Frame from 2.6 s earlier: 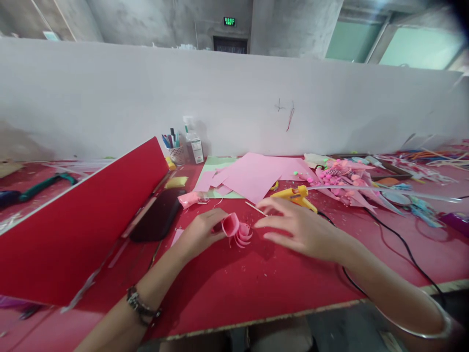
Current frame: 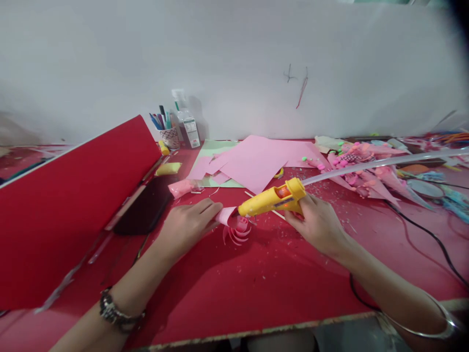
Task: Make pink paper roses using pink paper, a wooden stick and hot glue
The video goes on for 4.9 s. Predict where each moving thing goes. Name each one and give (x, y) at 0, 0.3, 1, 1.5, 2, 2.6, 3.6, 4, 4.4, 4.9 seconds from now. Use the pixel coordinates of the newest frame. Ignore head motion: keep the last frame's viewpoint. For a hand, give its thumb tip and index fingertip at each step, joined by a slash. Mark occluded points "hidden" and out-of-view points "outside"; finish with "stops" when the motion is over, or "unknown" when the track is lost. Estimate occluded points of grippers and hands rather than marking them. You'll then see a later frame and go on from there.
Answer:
yellow hot glue gun: (276, 198) (279, 197) (285, 199) (282, 201) (281, 204) (281, 207) (281, 204) (310, 177) (321, 187) (323, 189)
pink paper cone: (226, 216) (228, 216) (228, 220) (228, 219) (228, 221) (225, 226) (221, 214) (218, 209) (216, 204) (212, 198)
left hand: (220, 217)/(216, 213) (223, 220)/(216, 216) (229, 228)/(219, 223) (228, 226)/(218, 224) (237, 233)/(213, 235) (231, 229)/(224, 223) (218, 218)/(211, 214) (218, 216)/(211, 208) (215, 212)/(207, 210) (212, 206)/(204, 204)
right hand: (287, 209)/(284, 198) (291, 207)/(288, 197) (288, 208)/(292, 198) (285, 210)/(289, 197) (289, 210)/(289, 202) (289, 215)/(286, 211) (291, 209)/(289, 199) (315, 190)/(316, 184) (335, 213)/(340, 204) (232, 247)/(239, 205)

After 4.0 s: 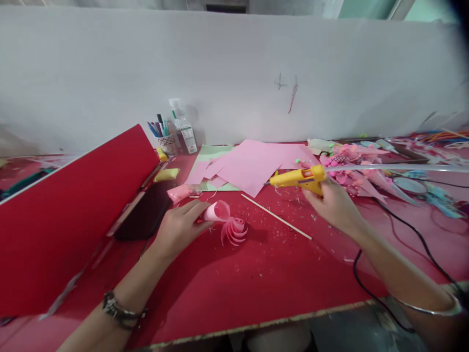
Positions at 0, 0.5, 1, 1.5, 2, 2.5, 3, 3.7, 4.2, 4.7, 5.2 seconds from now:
yellow hot glue gun: (302, 178) (314, 187) stops
pink paper cone: (216, 211) (214, 207) (211, 201) (212, 201) (213, 202) (216, 205) (218, 207) (220, 210) (224, 214) (228, 217) (231, 221)
pink paper petal spiral: (234, 231) (234, 231) (234, 231) (232, 228) (240, 231) (243, 232) (239, 230) (246, 228) (248, 216) (249, 209) (245, 215)
left hand: (216, 218)/(209, 211) (213, 214)/(206, 212) (211, 209)/(202, 207) (207, 210)/(202, 201) (209, 211)/(204, 205) (211, 214)/(204, 212) unknown
right hand: (307, 190)/(308, 185) (327, 212)/(332, 203) (230, 246)/(236, 207) (229, 229)/(235, 224) (242, 233)/(233, 226) (253, 228)/(237, 231) (244, 242)/(234, 231) (249, 232)/(239, 223) (252, 221)/(244, 214) (254, 210)/(246, 203) (250, 213)/(245, 209)

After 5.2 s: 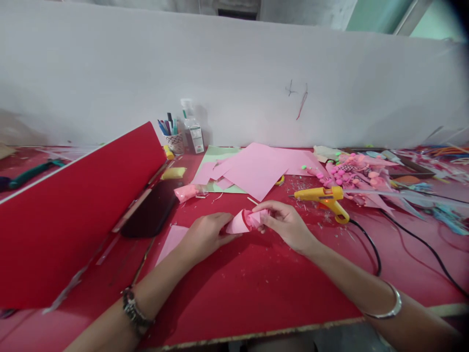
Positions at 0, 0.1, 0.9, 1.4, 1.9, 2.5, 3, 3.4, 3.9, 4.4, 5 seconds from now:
pink paper cone: (237, 224) (237, 223) (238, 227) (241, 232) (242, 236) (244, 240) (242, 239) (242, 239) (241, 235) (239, 233) (240, 239)
pink paper petal spiral: (255, 219) (255, 219) (254, 223) (260, 226) (259, 230) (262, 232) (260, 229) (261, 228) (257, 230) (249, 230) (248, 238)
left hand: (238, 233)/(228, 231) (237, 232)/(228, 231) (240, 235)/(230, 233) (243, 242)/(230, 238) (246, 247)/(237, 241) (249, 252)/(240, 246) (249, 253)/(238, 245) (248, 254)/(237, 247) (248, 248)/(237, 243) (245, 240)/(241, 237) (246, 244)/(243, 241)
right hand: (260, 218)/(254, 212) (260, 218)/(254, 213) (258, 223)/(252, 218) (257, 226)/(256, 223) (257, 229)/(254, 228) (255, 233)/(253, 232) (259, 237)/(252, 228) (258, 236)/(256, 229) (262, 236)/(249, 225) (259, 244)/(250, 211) (252, 261)/(240, 229)

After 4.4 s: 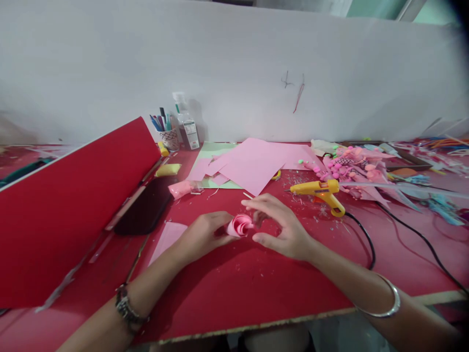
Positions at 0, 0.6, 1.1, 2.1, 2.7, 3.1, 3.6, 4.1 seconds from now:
pink paper cone: (234, 229) (235, 235) (235, 236) (238, 238) (244, 242) (243, 253) (243, 221) (244, 217)
pink paper petal spiral: (243, 225) (241, 234) (246, 230) (239, 227) (245, 236) (243, 250) (246, 199) (248, 197)
left hand: (239, 235)/(235, 233) (240, 239)/(237, 236) (244, 251)/(229, 249) (244, 257)/(240, 256) (247, 243)/(247, 241) (244, 243)/(245, 245) (247, 245)/(244, 254) (247, 246)/(243, 253)
right hand: (252, 239)/(242, 206) (244, 256)/(231, 225) (254, 231)/(237, 220) (241, 246)/(236, 228) (240, 252)/(232, 232) (239, 264)/(224, 237) (240, 237)/(232, 227) (241, 232)/(237, 230)

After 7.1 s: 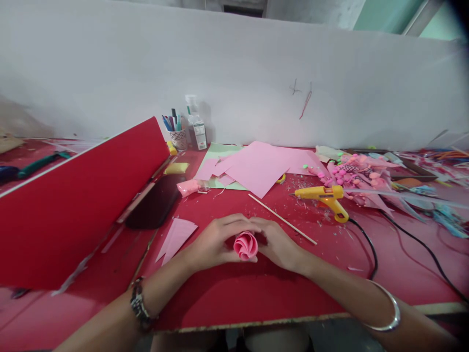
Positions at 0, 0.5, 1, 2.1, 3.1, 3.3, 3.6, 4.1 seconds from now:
pink paper cone: (245, 249) (240, 231) (240, 225) (245, 220) hidden hidden hidden hidden
pink paper petal spiral: (245, 245) (239, 224) (234, 211) (228, 220) hidden hidden hidden hidden
bag of pink clay: (191, 187) (191, 187) (191, 187) (195, 185) (243, 220) (244, 221) (245, 226) (246, 231)
left hand: (256, 262)/(264, 237) (249, 244)/(251, 217) (234, 212)/(244, 214) (201, 191)/(194, 181) (235, 222)/(240, 213) (233, 219)/(239, 213) stops
right hand: (246, 243)/(241, 240) (245, 240)/(240, 241) (244, 240)/(242, 248) (259, 222)/(256, 217) (255, 223)/(246, 215) (254, 226)/(246, 217) (250, 236)/(245, 226) (248, 236)/(244, 236)

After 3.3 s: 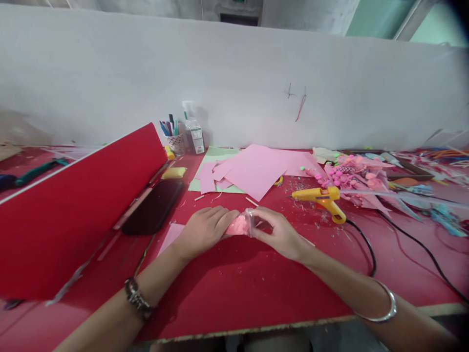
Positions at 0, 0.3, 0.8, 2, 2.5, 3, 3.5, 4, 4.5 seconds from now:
bag of pink clay: (240, 225) (240, 230) (241, 235) (196, 200) stops
small lump of pink clay: hidden hidden hidden (262, 225) (259, 217) (258, 215) (252, 225) (244, 237) (247, 239)
left hand: (230, 223)/(236, 217) (232, 226)/(239, 221) (230, 224)/(236, 221) (230, 228)/(236, 212) (231, 231)/(237, 217) (230, 221)/(231, 202) (244, 239)/(248, 233) (248, 243)/(244, 238) (246, 243)/(240, 252)
right hand: (251, 229)/(242, 220) (246, 240)/(242, 230) (244, 240)/(241, 240) (255, 218)/(259, 235) (254, 219)/(252, 227) (254, 219)/(248, 204) (244, 242)/(247, 242) (244, 246)/(239, 244) (251, 245)/(248, 246)

